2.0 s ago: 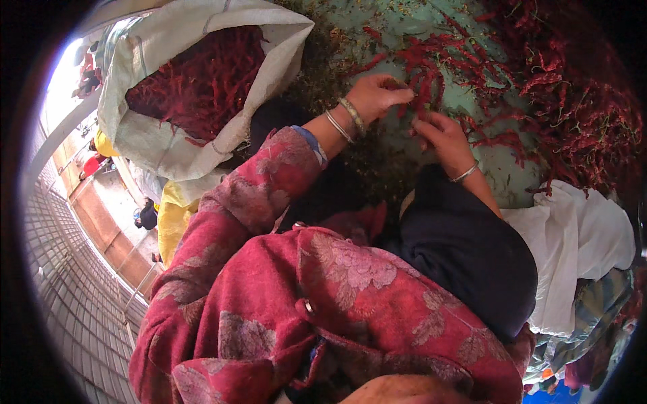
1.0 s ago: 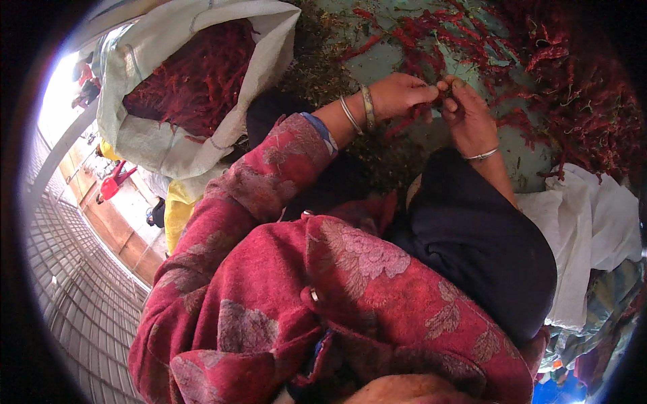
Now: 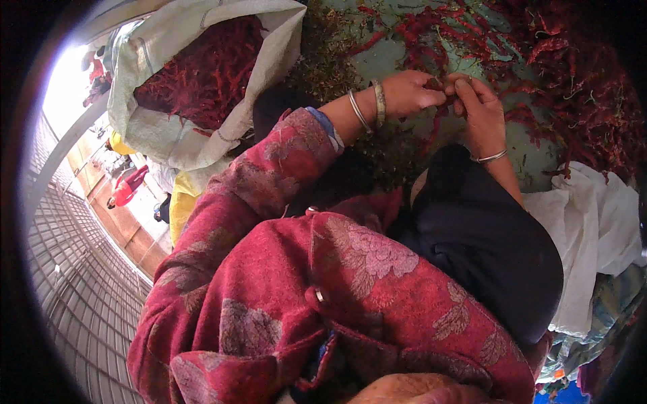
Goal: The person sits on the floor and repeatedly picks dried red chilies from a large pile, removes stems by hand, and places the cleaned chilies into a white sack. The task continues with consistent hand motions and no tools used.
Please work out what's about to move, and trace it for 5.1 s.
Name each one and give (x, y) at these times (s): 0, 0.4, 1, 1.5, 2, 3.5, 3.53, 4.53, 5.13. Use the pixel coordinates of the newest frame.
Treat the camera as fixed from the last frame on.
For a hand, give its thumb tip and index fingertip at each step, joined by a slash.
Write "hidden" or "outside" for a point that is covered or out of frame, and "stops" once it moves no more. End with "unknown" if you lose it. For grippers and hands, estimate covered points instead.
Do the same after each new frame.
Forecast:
bunch of dried red chilies: (433, 103) (415, 115) (436, 63) (441, 96) (451, 115) (398, 29) (397, 27) (425, 111) (453, 13)
left hand: (443, 98)/(438, 102) (439, 123)/(431, 129) (440, 68)/(443, 58) (450, 109)/(448, 100) (442, 115)/(445, 107) (410, 37)/(393, 29) (409, 36)/(392, 28) (450, 115)/(435, 118) (457, 24)/(446, 10)
right hand: (459, 80)/(449, 77) (466, 98)/(455, 99) (482, 95)/(470, 94) (467, 95)/(458, 92) (463, 97)/(459, 96) (466, 105)/(464, 109) (466, 105)/(463, 109) (474, 91)/(464, 92) (480, 91)/(470, 96)

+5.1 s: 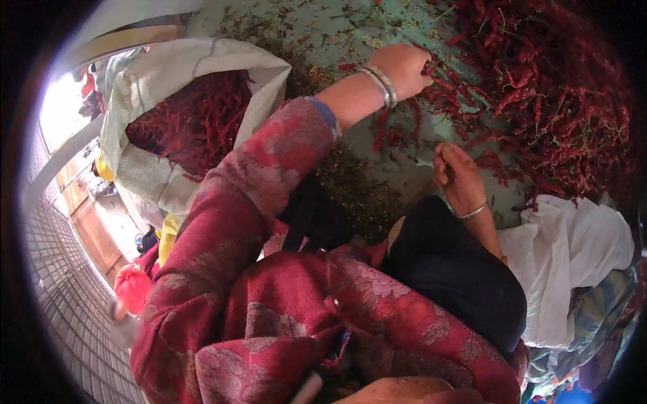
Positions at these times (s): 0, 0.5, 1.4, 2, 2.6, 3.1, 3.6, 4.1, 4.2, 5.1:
bunch of dried red chilies: (427, 70) (411, 116) (399, 156) (452, 98) (429, 105) (417, 116) (427, 139) (429, 149) (418, 159) (400, 172)
left hand: (429, 81)/(420, 67) (432, 105)/(433, 105) (426, 157)/(425, 162) (458, 99)/(459, 87) (449, 91)/(443, 91) (443, 90)/(440, 86) (429, 142)/(429, 131) (433, 161)/(433, 149) (435, 167)/(432, 157) (423, 171)/(424, 169)
right hand: (447, 147)/(439, 152) (466, 138)/(453, 136) (472, 148)/(463, 149) (480, 146)/(469, 145) (470, 137)/(453, 134) (451, 151)/(445, 155) (458, 151)/(450, 151) (452, 156)/(450, 152) (449, 159)/(448, 156) (438, 173)/(436, 164)

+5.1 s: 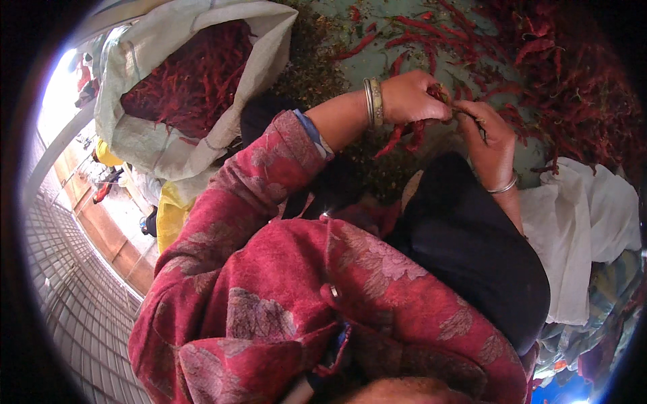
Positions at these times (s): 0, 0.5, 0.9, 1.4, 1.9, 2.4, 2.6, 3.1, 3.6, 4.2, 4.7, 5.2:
bunch of dried red chilies: (420, 116) (447, 114) (422, 112) hidden hidden hidden hidden hidden hidden hidden hidden hidden
bunch of dried red chilies: hidden hidden hidden hidden hidden (413, 63) (418, 70) (387, 74) (396, 67) (407, 72) (389, 48) (403, 13)
left hand: (446, 114)/(445, 114) (443, 118)/(448, 111) (421, 111)/(424, 105) (195, 46)/(193, 46) (387, 41)/(380, 31) (421, 60)/(421, 60) (426, 75)/(425, 73) (385, 89)/(378, 84) (399, 77)/(389, 74) (410, 83)/(413, 77) (402, 45)/(401, 44) (408, 22)/(400, 15)
right hand: (463, 116)/(461, 106) (467, 116)/(466, 118) (445, 110)/(443, 113) (444, 113)/(444, 113) (435, 122)/(436, 119) (442, 99)/(443, 91) (431, 101)/(427, 98) (408, 151)/(404, 140) (432, 92)/(441, 89) (423, 100)/(428, 95) (443, 88)/(443, 80) (435, 90)/(434, 83)

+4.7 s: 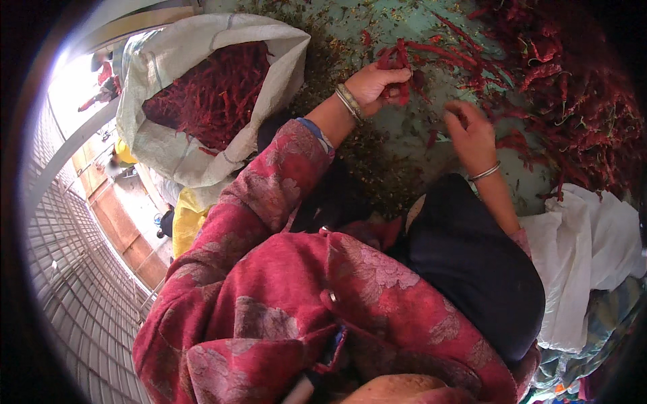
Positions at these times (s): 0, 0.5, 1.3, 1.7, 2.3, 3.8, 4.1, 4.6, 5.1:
bunch of dried red chilies: (396, 75) (413, 36) (428, 76) (433, 95) (423, 66) (442, 98) (407, 89) (431, 82) (420, 64)
left hand: (409, 72)/(408, 70) (417, 46)/(409, 38) (439, 91)/(439, 88) (441, 112)/(442, 105) (432, 73)/(432, 71) (456, 117)/(447, 121) (423, 106)/(425, 102) (445, 100)/(444, 91) (436, 78)/(431, 78)
right hand: (448, 115)/(450, 105) (441, 116)/(441, 109) (433, 118)/(435, 117) (431, 145)/(434, 144) (494, 95)/(499, 81) (465, 98)/(469, 93) (481, 84)/(490, 84) (445, 109)/(448, 109) (492, 77)/(496, 67)

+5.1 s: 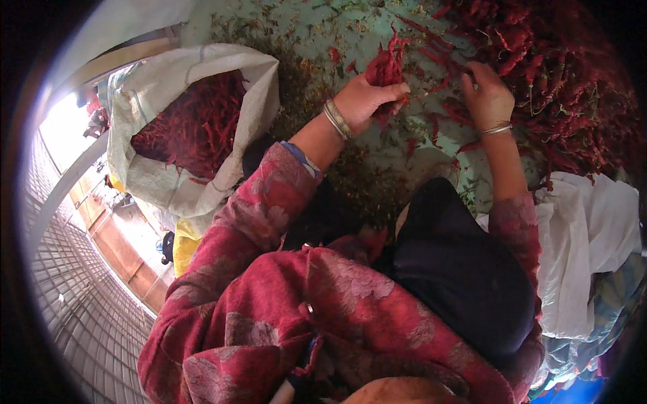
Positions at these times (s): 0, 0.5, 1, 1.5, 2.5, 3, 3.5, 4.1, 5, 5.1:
bunch of dried red chilies: (387, 75) (394, 76) (414, 97) (392, 85) (420, 120) (401, 111) (375, 122) (403, 127) (356, 112) (356, 111)
left hand: (405, 87)/(400, 87) (413, 92)/(412, 84) (419, 112)/(421, 91) (410, 98)/(408, 92) (434, 138)/(438, 125) (420, 128)/(420, 129) (393, 131)/(394, 130) (420, 139)/(423, 128) (379, 118)/(375, 120) (379, 118)/(374, 120)
right hand: (465, 75)/(469, 64) (427, 109)/(430, 93) (426, 121)/(427, 117) (402, 207)/(401, 200) (439, 146)/(438, 138) (427, 202)/(426, 204) (487, 157)/(489, 148) (426, 157)/(429, 155) (435, 123)/(441, 115) (433, 122)/(440, 114)

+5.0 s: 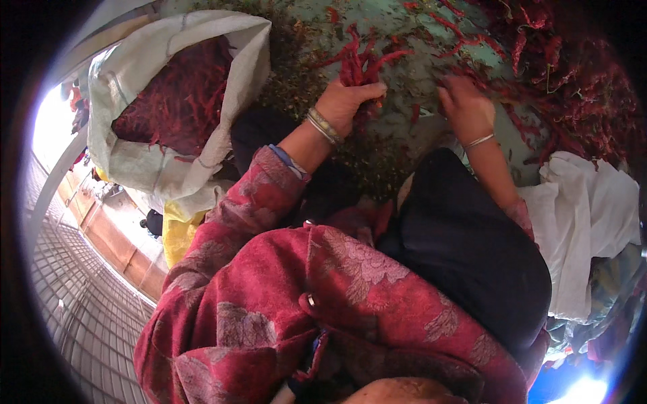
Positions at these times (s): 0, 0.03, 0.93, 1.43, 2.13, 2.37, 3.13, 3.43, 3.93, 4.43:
bunch of dried red chilies: (358, 75) (358, 74) (375, 73) (396, 82) (402, 110) (369, 78) (387, 76) (411, 85) (417, 86) (409, 101)
left hand: (383, 82)/(378, 84) (384, 82)/(378, 84) (395, 88)/(397, 87) (419, 98)/(419, 102) (381, 114)/(392, 106) (375, 97)/(380, 86) (407, 93)/(411, 86) (433, 108)/(439, 95) (430, 110)/(435, 98) (397, 105)/(402, 92)
right hand: (441, 90)/(447, 83) (439, 89)/(445, 82) (432, 91)/(435, 85) (433, 88)/(433, 81) (456, 119)/(453, 118) (521, 133)/(524, 123) (448, 92)/(447, 78) (441, 94)/(438, 81) (448, 89)/(446, 71) (449, 100)/(443, 101)

